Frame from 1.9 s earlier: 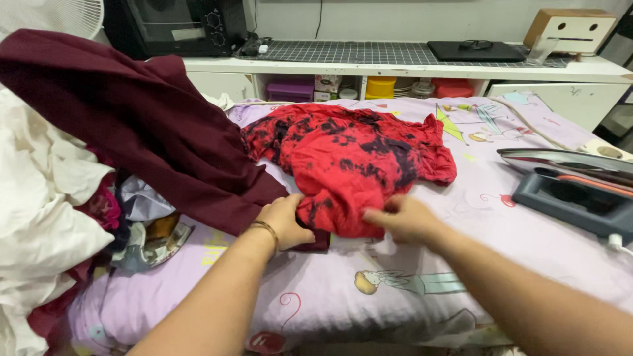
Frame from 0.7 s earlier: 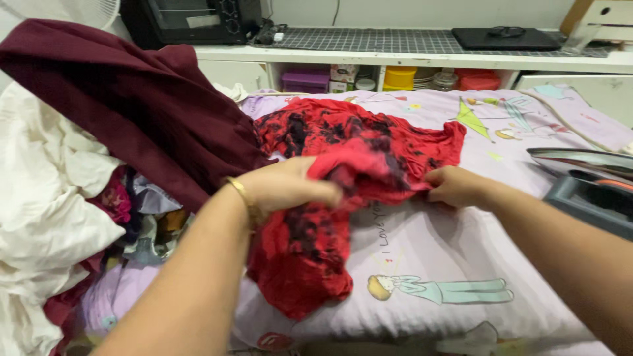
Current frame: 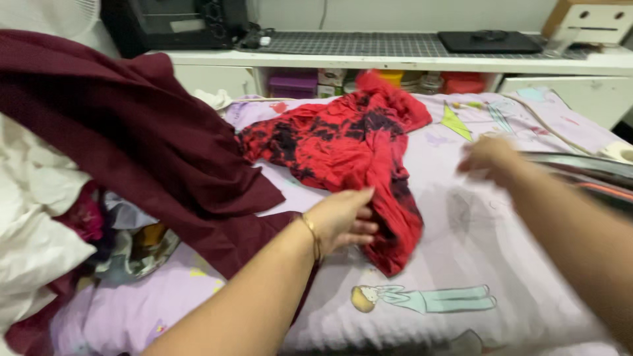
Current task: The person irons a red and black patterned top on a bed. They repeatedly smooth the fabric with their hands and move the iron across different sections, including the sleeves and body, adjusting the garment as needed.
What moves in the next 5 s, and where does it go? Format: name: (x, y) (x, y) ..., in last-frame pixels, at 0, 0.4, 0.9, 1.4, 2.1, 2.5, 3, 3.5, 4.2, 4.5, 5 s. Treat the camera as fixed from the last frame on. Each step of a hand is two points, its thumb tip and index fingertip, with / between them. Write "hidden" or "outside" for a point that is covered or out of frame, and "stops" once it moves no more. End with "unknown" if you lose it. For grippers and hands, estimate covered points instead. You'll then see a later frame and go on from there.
red and black tie-dye top: (346, 153) (358, 161) (360, 160) (372, 159) (409, 82) (390, 157) (394, 157) (372, 153) (361, 151) stops
grey and chrome clothes iron: (589, 183) (589, 183) (589, 183) (589, 183) (589, 183) (589, 183) outside (504, 214) (434, 225) (429, 214) (462, 222)
left hand: (367, 193)/(371, 200) (359, 243)/(364, 219) (338, 187)/(332, 185) (349, 201)/(346, 193) (386, 35)/(385, 28) (375, 218)/(377, 213) (383, 223)/(377, 222) (369, 222)/(361, 217) (347, 219)/(337, 221) (338, 217)/(334, 220) (337, 216)/(334, 219)
right hand: (461, 173)/(469, 167) (415, 193)/(418, 186) (474, 147)/(502, 139) (467, 230)/(461, 221) (614, 12)/(600, 13) (503, 239)/(485, 226) (568, 215)/(565, 206) (460, 207)/(477, 185) (410, 216)/(437, 195) (403, 210)/(420, 188) (446, 217)/(442, 186)

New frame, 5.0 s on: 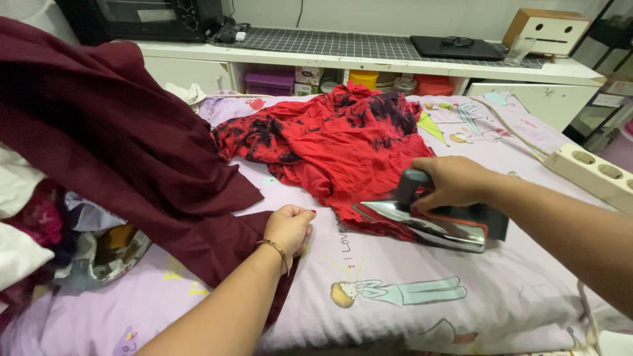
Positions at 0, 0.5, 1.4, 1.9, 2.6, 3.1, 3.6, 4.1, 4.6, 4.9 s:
red and black tie-dye top: (336, 146) (336, 146) (344, 152) (345, 155) (345, 161) stops
grey and chrome clothes iron: (433, 215) (431, 217) (437, 216) (458, 224) (440, 228) (368, 226) (406, 241) (449, 221) (400, 224) (455, 220)
left hand: (312, 212)/(310, 216) (312, 212)/(310, 215) (345, 224)/(336, 224) (336, 235)/(316, 224) (291, 208)/(289, 219) (289, 210)/(292, 223) (292, 211)/(294, 223) (292, 213)/(294, 224) (286, 208)/(291, 223) (281, 207)/(289, 221)
right hand: (419, 212)/(415, 181) (405, 209)/(424, 182) (397, 198)/(431, 187) (426, 216)/(458, 198) (411, 222)/(439, 200) (338, 211)/(374, 192) (369, 223)/(405, 204) (416, 200)/(450, 184) (366, 206)/(393, 188) (421, 199)/(454, 185)

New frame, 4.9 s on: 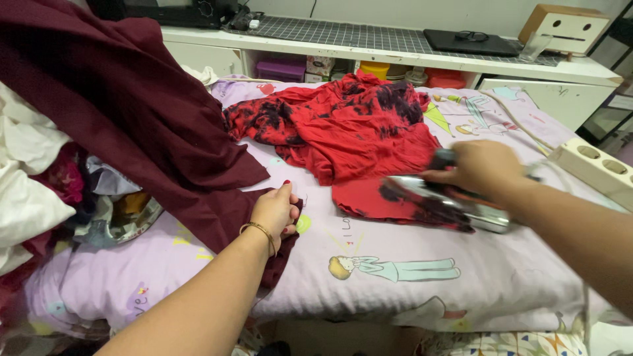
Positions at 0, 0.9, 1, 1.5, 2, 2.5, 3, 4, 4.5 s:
red and black tie-dye top: (351, 138) (351, 138) (351, 138) (351, 138) (351, 138) (368, 138) (388, 156) (368, 161) (366, 183)
grey and chrome clothes iron: (453, 195) (442, 208) (474, 203) (410, 210) (517, 196) (601, 181) stops
left hand: (287, 185)/(294, 199) (274, 180)/(291, 198) (276, 181)/(291, 199) (277, 180)/(293, 198) (282, 184)/(291, 200) (310, 189)/(312, 194) (324, 135)/(321, 133) (282, 208)/(286, 194) (238, 226)/(228, 224)
right hand: (423, 182)/(456, 170) (405, 199)/(430, 185) (435, 185)/(469, 177) (360, 198)/(390, 185) (484, 171)/(529, 179) (432, 224)/(421, 212) (507, 262)/(491, 258) (413, 259)/(408, 243) (448, 166)/(443, 169)

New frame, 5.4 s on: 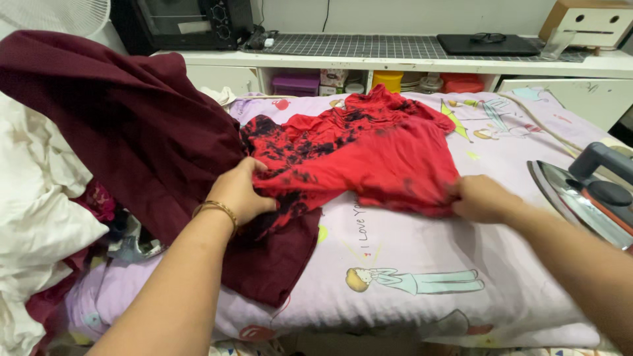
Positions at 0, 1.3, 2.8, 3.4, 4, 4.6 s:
red and black tie-dye top: (361, 158) (319, 166) (367, 190) (374, 190) (369, 193) (351, 188)
grey and chrome clothes iron: (589, 193) (589, 193) (589, 193) (589, 193) (569, 172) (413, 240)
left hand: (270, 206)/(261, 172) (243, 213)/(240, 201) (331, 207)/(332, 196) (371, 238)/(367, 215) (345, 253)/(341, 248) (251, 228)/(236, 232)
right hand: (461, 207)/(455, 203) (287, 68)/(292, 52) (492, 195)/(492, 197) (556, 185)/(564, 162) (555, 154)/(581, 146) (425, 237)/(441, 205)

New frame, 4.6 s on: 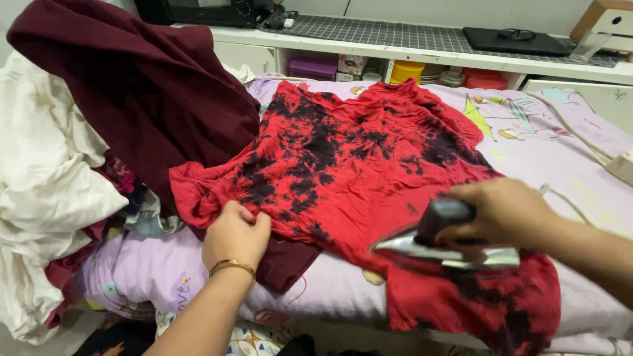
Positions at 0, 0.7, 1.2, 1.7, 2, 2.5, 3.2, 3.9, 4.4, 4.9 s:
red and black tie-dye top: (366, 183) (358, 183) (357, 178) (369, 188) (369, 186) (369, 186) (369, 186) (349, 194) (354, 196) (357, 193)
grey and chrome clothes iron: (450, 242) (381, 249) (358, 237) (482, 223) (464, 226) (505, 229) (372, 246) (391, 237) (391, 255) (371, 273)
left hand: (262, 215)/(247, 219) (223, 207)/(224, 200) (214, 209)/(212, 199) (217, 205)/(206, 187) (348, 217)/(338, 192) (343, 232)/(334, 198) (261, 213)/(255, 203) (286, 252)/(285, 246) (268, 265)/(272, 261) (256, 235)/(240, 236)
right hand: (438, 237)/(456, 206) (380, 248)/(398, 213) (351, 235)/(378, 209) (457, 217)/(483, 199) (446, 225)/(480, 211) (489, 225)/(506, 201) (361, 237)/(387, 208) (375, 223)/(407, 201) (384, 243)/(398, 210) (367, 262)/(378, 222)

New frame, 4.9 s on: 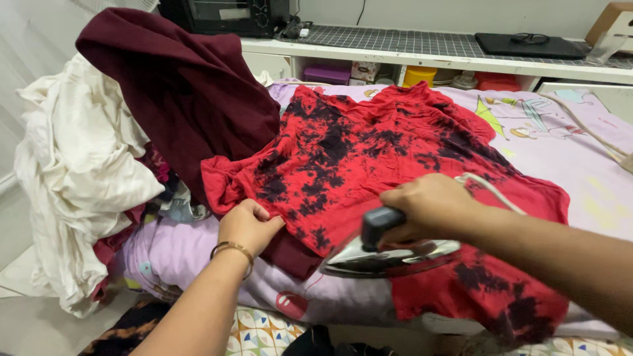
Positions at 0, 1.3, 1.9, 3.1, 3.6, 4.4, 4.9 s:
red and black tie-dye top: (376, 183) (365, 181) (370, 168) (366, 188) (391, 177) stops
grey and chrome clothes iron: (391, 247) (411, 220) (351, 232) (429, 177) (506, 203) (545, 178) (457, 218)
left hand: (279, 222)/(264, 222) (267, 213)/(272, 194) (249, 205)/(242, 198) (237, 202)/(233, 193) (374, 218)/(361, 186) (363, 210)/(343, 175) (332, 189)/(328, 177)
right hand: (385, 247)/(396, 211) (402, 218)/(422, 192) (343, 233)/(358, 200) (407, 163)/(441, 154) (488, 190)/(527, 181) (527, 155)/(571, 159) (447, 214)/(471, 192)

